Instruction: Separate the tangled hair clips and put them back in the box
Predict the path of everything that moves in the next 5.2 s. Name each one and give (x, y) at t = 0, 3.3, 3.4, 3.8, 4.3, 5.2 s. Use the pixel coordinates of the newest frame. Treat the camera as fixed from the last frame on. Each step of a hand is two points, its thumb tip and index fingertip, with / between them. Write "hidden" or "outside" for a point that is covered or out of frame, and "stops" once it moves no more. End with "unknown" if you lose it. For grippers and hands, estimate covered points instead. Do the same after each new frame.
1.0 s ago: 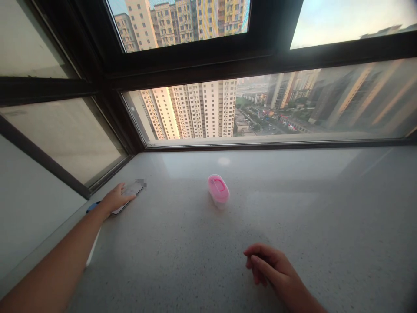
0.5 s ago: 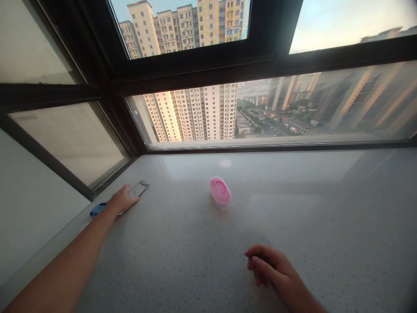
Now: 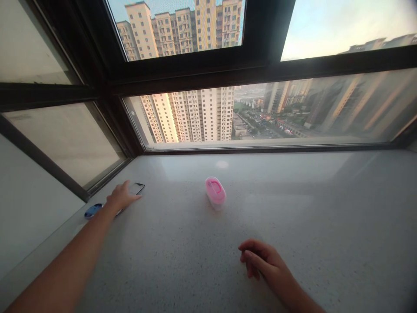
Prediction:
clear plastic box with pink handle: (216, 195) (230, 211) (231, 211) (233, 210) (236, 212) (236, 214)
pink oval tray: (216, 191) (230, 208) (231, 207) (234, 207) (237, 207) (237, 210)
right hand: (244, 252)/(239, 251) (237, 218)/(235, 204) (238, 218)/(236, 203) (239, 216)/(238, 198) (241, 214)/(240, 200) (238, 218)/(238, 202)

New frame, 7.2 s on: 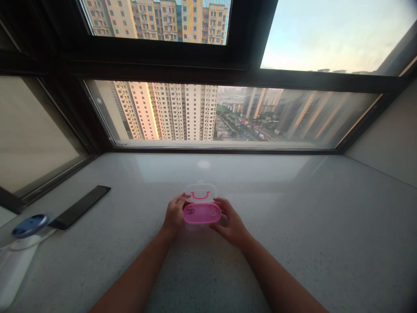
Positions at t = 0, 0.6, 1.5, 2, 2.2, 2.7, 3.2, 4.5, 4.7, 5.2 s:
pink oval tray: (201, 213) (201, 213) (201, 213) (202, 210) (203, 208) (206, 205) (205, 215) (234, 191) stops
left hand: (187, 193)/(191, 196) (182, 198)/(182, 202) (196, 225)/(191, 203) (196, 221)/(191, 201) (197, 218)/(192, 198) (203, 218)/(198, 203) (205, 218)/(201, 208) (200, 243)/(207, 245) (200, 241)/(205, 245) (202, 217)/(209, 214)
right hand: (211, 226)/(215, 201) (222, 215)/(220, 203) (216, 221)/(214, 204) (217, 217)/(216, 201) (219, 215)/(219, 196) (221, 213)/(220, 194) (218, 214)/(210, 206) (241, 196)/(245, 196) stops

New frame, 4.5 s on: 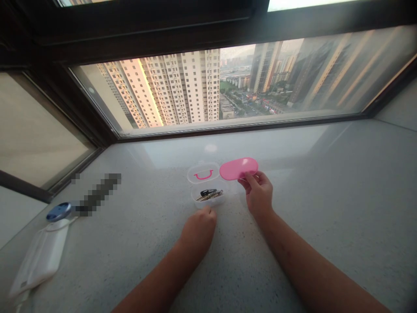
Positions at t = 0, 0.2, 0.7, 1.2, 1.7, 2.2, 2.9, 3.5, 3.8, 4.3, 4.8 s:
clear plastic box with pink handle: (207, 191) (207, 191) (207, 191) (207, 191) (207, 191) (206, 194) (166, 167) (153, 176) (155, 174) (173, 156) (163, 170)
pink oval tray: (238, 169) (238, 169) (237, 170) (237, 170) (199, 195) (159, 206) (160, 200) stops
bunch of tangled hair clips: (209, 195) (209, 195) (209, 195) (209, 195) (206, 196) (204, 197) (170, 169) (163, 182) stops
left hand: (207, 220)/(214, 221) (207, 218)/(212, 221) (205, 196)/(213, 193) (198, 190)/(203, 184) (183, 187)/(189, 185) (157, 194)/(162, 196) (156, 190)/(158, 187) (158, 190)/(155, 176) (159, 190)/(158, 177) (156, 187)/(152, 173) (164, 191)/(137, 165)
right hand: (247, 173)/(251, 173) (246, 173)/(250, 173) (246, 173)/(249, 173) (245, 173)/(250, 172) (222, 196)/(224, 184) (214, 208)/(215, 185) (177, 172)/(162, 161) (155, 173)/(148, 174) (156, 173)/(150, 174) (187, 157)/(174, 148) (173, 181)/(173, 156)

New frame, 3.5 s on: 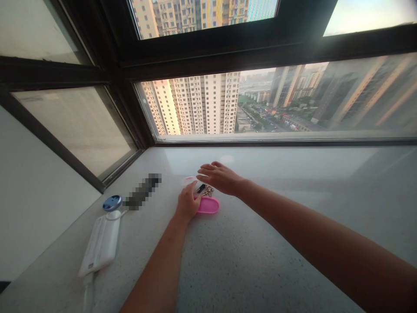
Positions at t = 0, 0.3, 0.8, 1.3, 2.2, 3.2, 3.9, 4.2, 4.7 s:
clear plastic box with pink handle: (203, 181) (205, 179) (223, 164) (217, 176) (212, 185) (223, 168) stops
pink oval tray: (207, 205) (207, 205) (207, 205) (207, 205) (207, 205) (207, 205) (203, 215) (195, 220) (198, 200)
left hand: (200, 195)/(198, 181) (200, 195)/(200, 182) (199, 192)/(197, 177) (217, 197)/(195, 168) (213, 193)/(202, 173) (197, 186)/(191, 177) (200, 203)/(194, 184) (194, 209)/(188, 196) (193, 194)/(189, 195)
right hand: (207, 178)/(199, 178) (208, 179)/(200, 178) (236, 166)/(225, 155) (227, 189)/(229, 164) (223, 196)/(217, 174) (226, 173)/(225, 160) (265, 205)/(268, 186) (279, 213)/(278, 200) (285, 210)/(282, 202)

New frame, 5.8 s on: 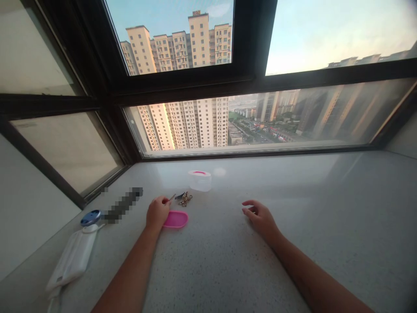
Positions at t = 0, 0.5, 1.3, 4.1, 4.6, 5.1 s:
left hand: (169, 201)/(169, 203) (178, 197)/(177, 196) (182, 197)/(182, 197) unknown

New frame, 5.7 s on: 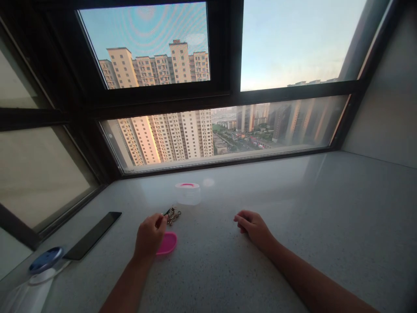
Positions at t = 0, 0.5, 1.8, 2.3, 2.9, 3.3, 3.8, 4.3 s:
right hand: (237, 217)/(237, 224) (236, 218)/(236, 224) (239, 211)/(249, 226) stops

